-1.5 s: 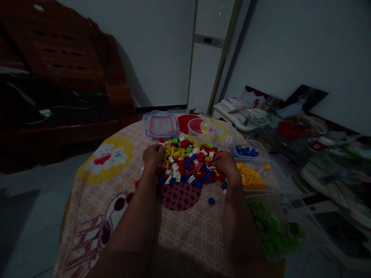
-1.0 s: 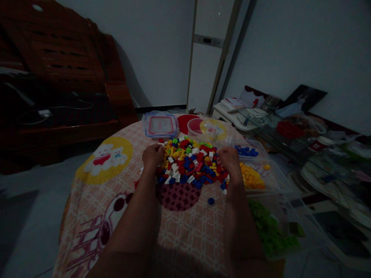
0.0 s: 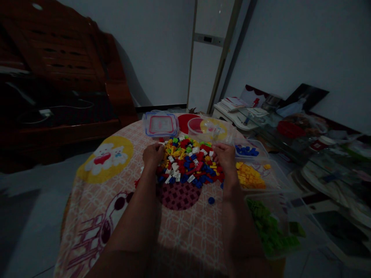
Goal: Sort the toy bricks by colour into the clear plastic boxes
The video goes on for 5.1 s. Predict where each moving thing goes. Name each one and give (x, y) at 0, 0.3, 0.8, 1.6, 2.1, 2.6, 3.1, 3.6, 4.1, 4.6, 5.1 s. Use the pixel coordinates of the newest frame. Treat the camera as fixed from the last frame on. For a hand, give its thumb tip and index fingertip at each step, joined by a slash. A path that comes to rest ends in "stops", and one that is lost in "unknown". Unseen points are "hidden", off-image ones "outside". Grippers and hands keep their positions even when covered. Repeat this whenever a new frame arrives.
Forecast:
right hand: (212, 146)/(211, 148) (194, 159)/(192, 155) (195, 162)/(193, 161) (240, 144)/(237, 147) (228, 141)/(226, 142) (186, 159)/(186, 158) (188, 158)/(187, 162) (195, 151)/(197, 160) (236, 145)/(236, 144) (226, 146)/(225, 141) (190, 164)/(188, 164)

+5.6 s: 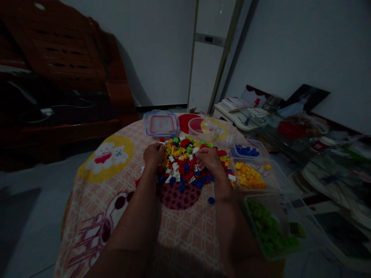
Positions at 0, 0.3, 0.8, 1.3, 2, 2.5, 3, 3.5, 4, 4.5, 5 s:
small blue brick: (198, 161) (221, 144) hidden hidden hidden hidden hidden hidden hidden hidden hidden
small blue brick: hidden hidden hidden hidden (204, 164) (216, 148) (237, 147) hidden hidden hidden hidden
right hand: (196, 155)/(196, 157) (220, 144)/(222, 146) (230, 146)/(232, 145) (206, 162)/(205, 163) (206, 166)/(204, 168) (218, 148)/(219, 149) (241, 148)/(253, 147) (210, 159)/(209, 157) (207, 168)/(205, 168) (205, 171)/(204, 168) (209, 166)/(206, 167)

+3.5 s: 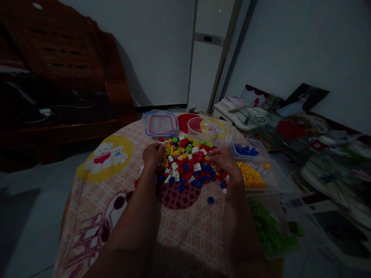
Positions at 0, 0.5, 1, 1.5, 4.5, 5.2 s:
right hand: (210, 159)/(208, 157) (206, 168)/(205, 167) (204, 170)/(203, 167) (209, 165)/(205, 167) (238, 189)/(238, 187) (212, 170)/(204, 167)

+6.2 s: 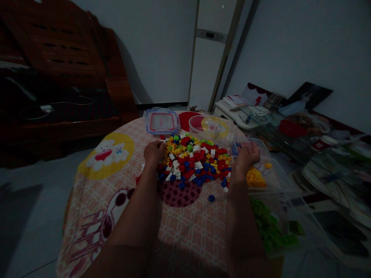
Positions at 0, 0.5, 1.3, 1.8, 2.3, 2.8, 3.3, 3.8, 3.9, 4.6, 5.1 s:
white brick: hidden hidden (219, 146) (223, 143) (228, 139) (221, 135) (221, 135) (221, 135) (221, 135) (221, 135) hidden
right hand: (243, 146)/(248, 141) (212, 152)/(211, 152) (221, 144)/(226, 144) (224, 146)/(229, 144) (228, 142)/(233, 140) (223, 142)/(224, 140) (205, 152)/(204, 151) (209, 152)/(207, 152) (207, 154)/(206, 153) (219, 143)/(221, 143) (234, 140)/(232, 138)

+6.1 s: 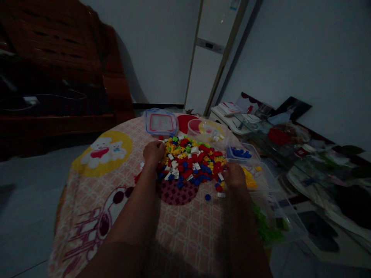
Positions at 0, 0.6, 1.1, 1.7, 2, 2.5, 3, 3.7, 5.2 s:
white brick: (221, 177) (222, 141) hidden hidden hidden hidden hidden hidden hidden
long white brick: (221, 195) (221, 195) (221, 195) (219, 191) (217, 175) (214, 149) (219, 144) hidden hidden
right hand: (225, 172)/(221, 169) (225, 142)/(224, 139) (224, 166)/(226, 160) (221, 194)/(221, 181) (215, 176)/(217, 164) (215, 153)/(213, 147) (220, 145)/(221, 142) (204, 158)/(201, 158) (215, 151)/(216, 150)

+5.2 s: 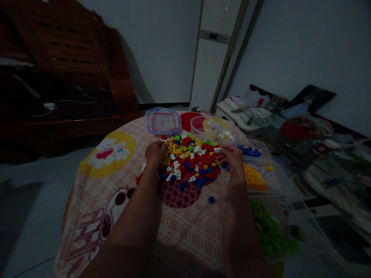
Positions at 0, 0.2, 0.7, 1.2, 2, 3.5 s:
right hand: (219, 150)/(220, 148) (221, 147)/(222, 146) (218, 147)/(217, 146) (198, 170)/(195, 168) (211, 153)/(212, 154) (204, 152)/(203, 157)

